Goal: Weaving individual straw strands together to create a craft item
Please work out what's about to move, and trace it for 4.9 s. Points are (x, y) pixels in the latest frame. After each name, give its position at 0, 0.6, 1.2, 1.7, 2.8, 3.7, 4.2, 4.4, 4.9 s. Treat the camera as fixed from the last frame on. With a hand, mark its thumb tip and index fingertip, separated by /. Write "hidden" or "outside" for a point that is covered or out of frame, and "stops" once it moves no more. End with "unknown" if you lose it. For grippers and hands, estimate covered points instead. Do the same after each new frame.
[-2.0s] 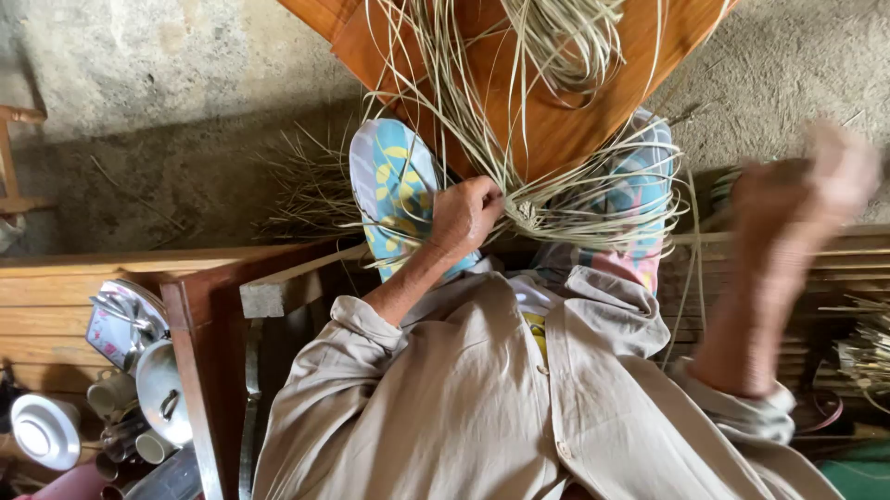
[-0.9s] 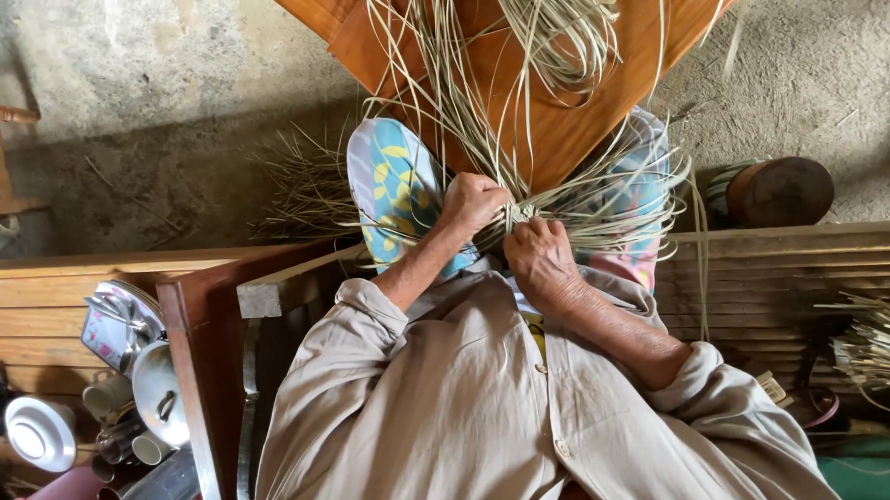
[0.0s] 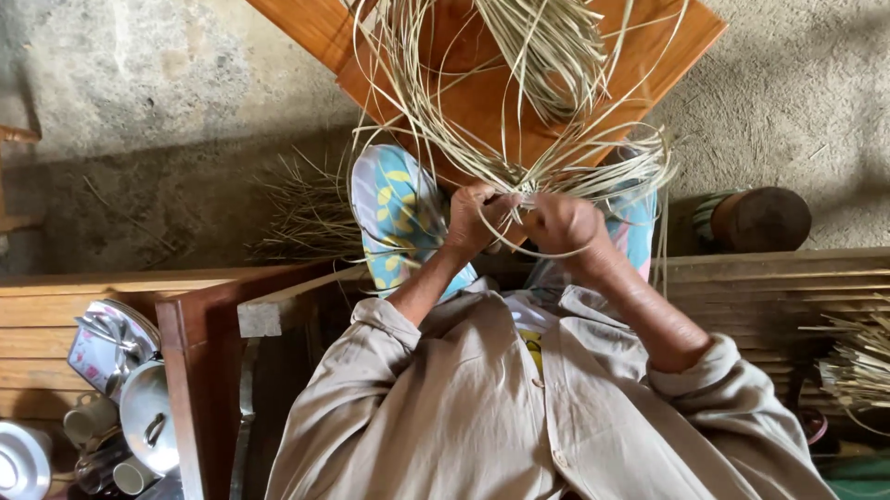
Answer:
left hand: (518, 201)/(510, 207) (520, 203)/(512, 211) (511, 194)/(509, 208) (516, 194)/(513, 205) (523, 198)/(513, 195) (519, 190)/(493, 210) (509, 199)/(500, 191) stops
right hand: (528, 222)/(537, 221) (513, 141)/(523, 148) (536, 187)/(536, 195) (534, 202)/(543, 209) (530, 242)/(537, 242) (456, 88)/outside (520, 195)/(510, 193) (506, 194)/(499, 184) (501, 191)/(509, 194)

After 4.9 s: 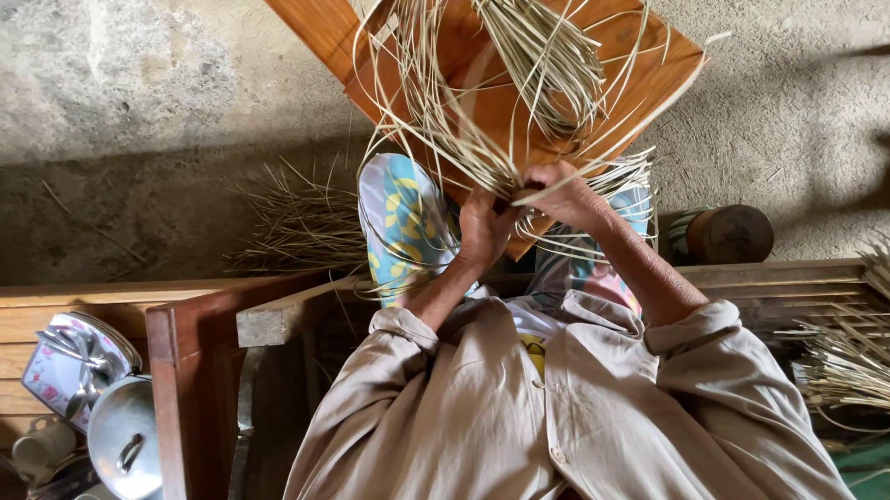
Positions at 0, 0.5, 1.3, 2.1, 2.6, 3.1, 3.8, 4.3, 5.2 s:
partly woven straw piece with long loose strands: (520, 203) (543, 201) (544, 193) (527, 204) (531, 213) (531, 208) (522, 214) stops
left hand: (528, 202)/(511, 191) (523, 204)/(518, 192) (537, 204)/(524, 206) (518, 208)/(503, 200) (475, 241)/(471, 236) (504, 218)/(486, 225) (513, 225)/(504, 220) (509, 231)/(505, 226) (500, 228)/(488, 232)
right hand: (512, 196)/(519, 199) (425, 205)/(434, 210) (382, 283)/(381, 278) (523, 228)/(531, 225) (517, 235)/(524, 235) (520, 231)/(525, 232) (520, 233)/(524, 233) (520, 223)/(529, 219) (520, 232)/(530, 225)

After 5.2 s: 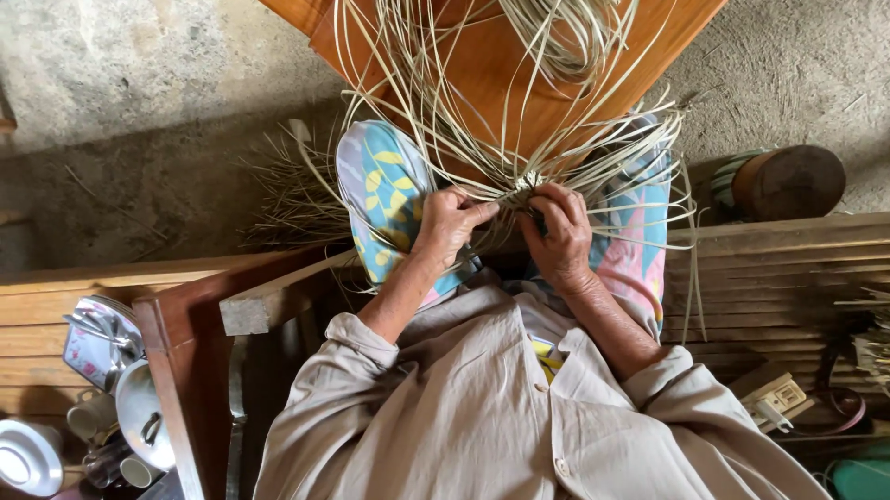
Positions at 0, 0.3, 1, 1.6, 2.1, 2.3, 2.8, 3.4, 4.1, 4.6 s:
left hand: (498, 204)/(486, 208) (498, 208)/(482, 211) (499, 201)/(481, 203) (500, 194)/(497, 189) (512, 194)/(494, 212) (515, 190)/(508, 198) (501, 194)/(503, 194) (507, 190)/(508, 193) (521, 198)/(515, 197) (519, 198)/(512, 198)
right hand: (520, 209)/(530, 201) (518, 212)/(530, 203) (509, 224)/(514, 195) (509, 229)/(514, 194) (516, 226)/(517, 196) (519, 223)/(524, 190) (506, 203)/(500, 178) (507, 223)/(509, 219) (529, 211)/(538, 201) (536, 220)/(545, 222)

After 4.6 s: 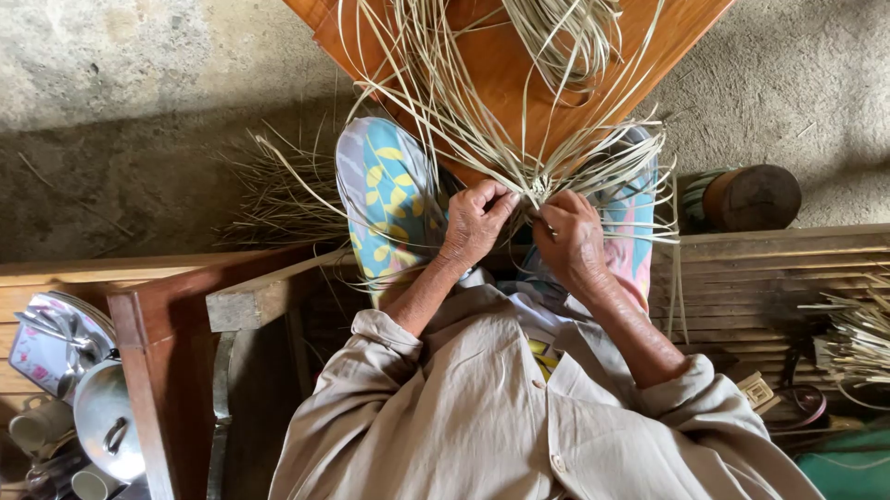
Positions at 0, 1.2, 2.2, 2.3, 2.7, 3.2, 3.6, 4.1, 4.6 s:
right hand: (535, 219)/(544, 222) (524, 211)/(523, 204) (516, 226)/(527, 217) (514, 227)/(527, 223) (542, 220)/(549, 211) (527, 220)/(539, 219) (529, 203)/(520, 189) (528, 199)/(532, 199) (518, 233)/(524, 229)

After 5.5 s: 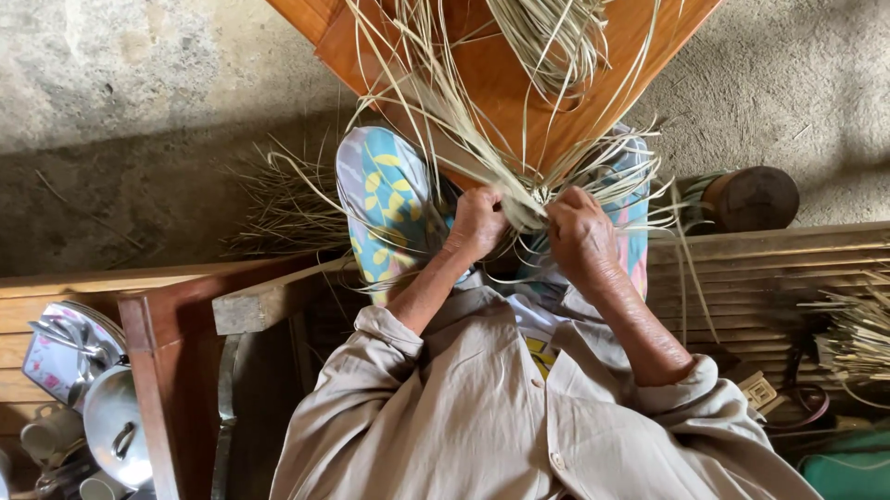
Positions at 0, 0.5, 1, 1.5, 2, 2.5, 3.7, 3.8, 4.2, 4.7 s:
left hand: (528, 206)/(518, 212) (525, 209)/(512, 211) (521, 210)/(507, 213) (517, 208)/(512, 212) (508, 199)/(507, 207) (505, 191)/(501, 196) (517, 202)/(511, 197) (525, 198)/(510, 200) (513, 197)/(510, 198) (507, 196)/(507, 201)
right hand: (550, 223)/(552, 224) (523, 232)/(535, 228) (520, 207)/(518, 196) (512, 195)/(526, 192) (516, 234)/(529, 230) (514, 228)/(528, 217) (524, 205)/(527, 212) (523, 202)/(525, 207) (519, 164)/(541, 186) (521, 219)/(528, 215)

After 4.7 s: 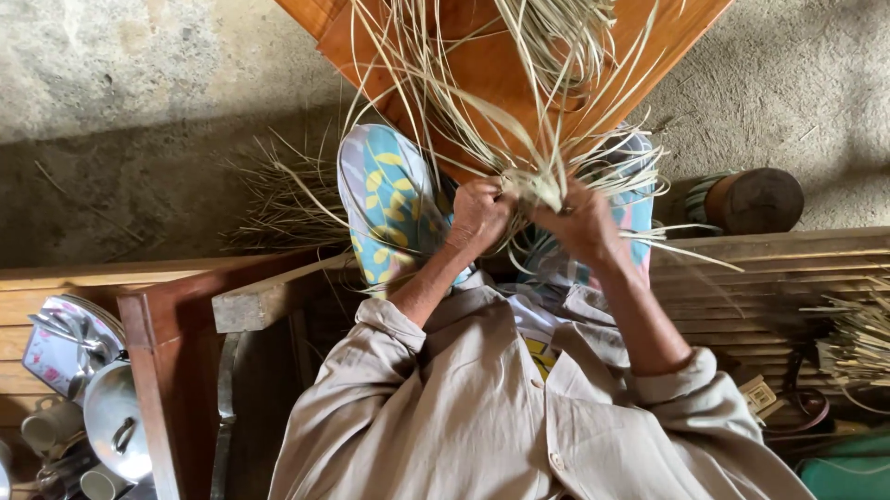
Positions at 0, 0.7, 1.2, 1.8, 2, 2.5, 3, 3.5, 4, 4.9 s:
left hand: (511, 196)/(511, 201) (516, 184)/(509, 195) (519, 188)/(485, 174) (482, 122)/(484, 130) (420, 53)/(430, 59) (401, 41)/(389, 47) (474, 149)/(465, 158) (454, 179)/(442, 210) (526, 193)/(504, 202) (529, 193)/(505, 204)
right hand: (525, 221)/(533, 217) (627, 222)/(667, 207) (649, 217)/(659, 213) (530, 251)/(535, 246) (539, 247)/(538, 250) (593, 262)/(593, 271) (524, 237)/(551, 216) (515, 222)/(527, 224) (516, 236)/(527, 233) (505, 208)/(506, 205)

